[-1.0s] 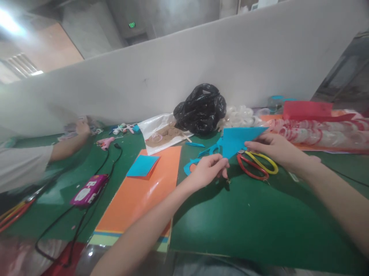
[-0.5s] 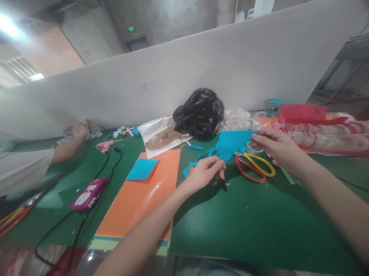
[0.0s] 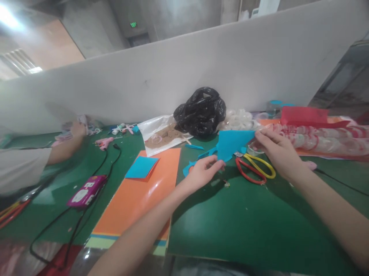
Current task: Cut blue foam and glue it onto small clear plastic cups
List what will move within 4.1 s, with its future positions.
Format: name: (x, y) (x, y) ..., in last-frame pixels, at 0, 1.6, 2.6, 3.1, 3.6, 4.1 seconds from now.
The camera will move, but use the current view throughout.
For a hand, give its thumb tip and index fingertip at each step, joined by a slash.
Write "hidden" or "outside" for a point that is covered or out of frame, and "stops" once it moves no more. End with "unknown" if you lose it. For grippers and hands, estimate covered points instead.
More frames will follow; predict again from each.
blue foam piece: (232, 143) (222, 155) (226, 167) (217, 158) stops
left hand: (223, 161)/(220, 170) (211, 153)/(213, 151) (225, 168)/(224, 171) (219, 161)/(218, 163) stops
right hand: (251, 134)/(251, 143) (225, 154)/(226, 153) (226, 156)/(219, 154) (223, 161)/(230, 169) (222, 161)/(229, 173) (221, 163)/(226, 172)

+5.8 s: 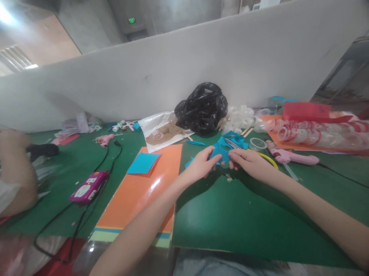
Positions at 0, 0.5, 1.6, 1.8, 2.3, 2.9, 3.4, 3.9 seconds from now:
blue foam piece: (221, 155) (221, 155) (230, 169) (230, 170) (234, 162) (234, 160) (233, 158) (221, 162)
left hand: (223, 155)/(220, 160) (223, 156)/(219, 160) (230, 162)/(231, 172) (231, 162)/(232, 174) (231, 159)/(229, 170) (232, 161)/(237, 164) (230, 162)/(230, 175) (218, 150)/(216, 153)
right hand: (226, 153)/(233, 169) (226, 153)/(233, 169) (224, 158)/(227, 162) (225, 158)/(228, 162) (230, 151)/(235, 156) (231, 149)/(235, 154) (232, 147)/(236, 153) (225, 157)/(229, 160)

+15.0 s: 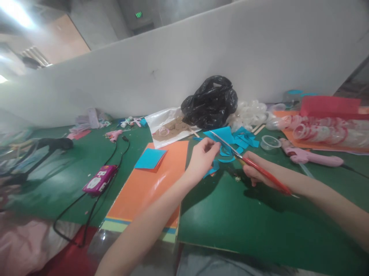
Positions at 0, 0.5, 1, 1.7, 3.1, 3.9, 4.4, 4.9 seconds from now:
blue foam piece: (216, 138) (216, 139) (216, 141) (217, 142) (220, 145) (220, 145) (222, 146) (219, 144)
scissors with red and yellow handles: (247, 161) (245, 161) (245, 161) (245, 161) (253, 149) (246, 150) (247, 149) (242, 150)
left hand: (221, 143)/(218, 151) (221, 144)/(217, 152) (222, 145)/(219, 153) (223, 146)/(220, 153) (211, 141)/(211, 137) (222, 155)/(222, 146) (223, 153)/(225, 150) (218, 149)/(222, 141)
right hand: (239, 167)/(247, 170) (235, 165)/(245, 169) (234, 165)/(245, 169) (233, 167)/(244, 169) (239, 151)/(250, 155) (241, 152)/(252, 155) (243, 152)/(253, 155) (244, 154)/(244, 150)

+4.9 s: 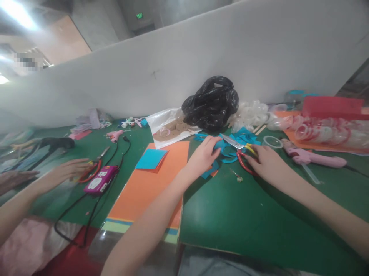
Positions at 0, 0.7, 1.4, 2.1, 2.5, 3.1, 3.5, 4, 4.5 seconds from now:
blue foam piece: (220, 145) (229, 151) (229, 153) (239, 163) (236, 161) (231, 167) stops
small clear plastic cup: (273, 143) (273, 143) (273, 143) (273, 143) (273, 143) (273, 143) (273, 143) (271, 140) (239, 153)
left hand: (219, 149)/(223, 141) (226, 152)/(227, 142) (233, 156)/(229, 141) (239, 167)/(240, 147) (232, 160)/(231, 145) (225, 160)/(229, 154) (224, 162)/(227, 158) (219, 169)/(231, 168) (242, 170)/(237, 148)
right hand: (245, 155)/(245, 150) (231, 163)/(229, 152) (235, 162)/(230, 152) (238, 153)/(235, 155) (237, 152)/(236, 154) (262, 139)/(258, 137) (267, 142)/(280, 130) (264, 141)/(270, 132) (239, 161)/(234, 147)

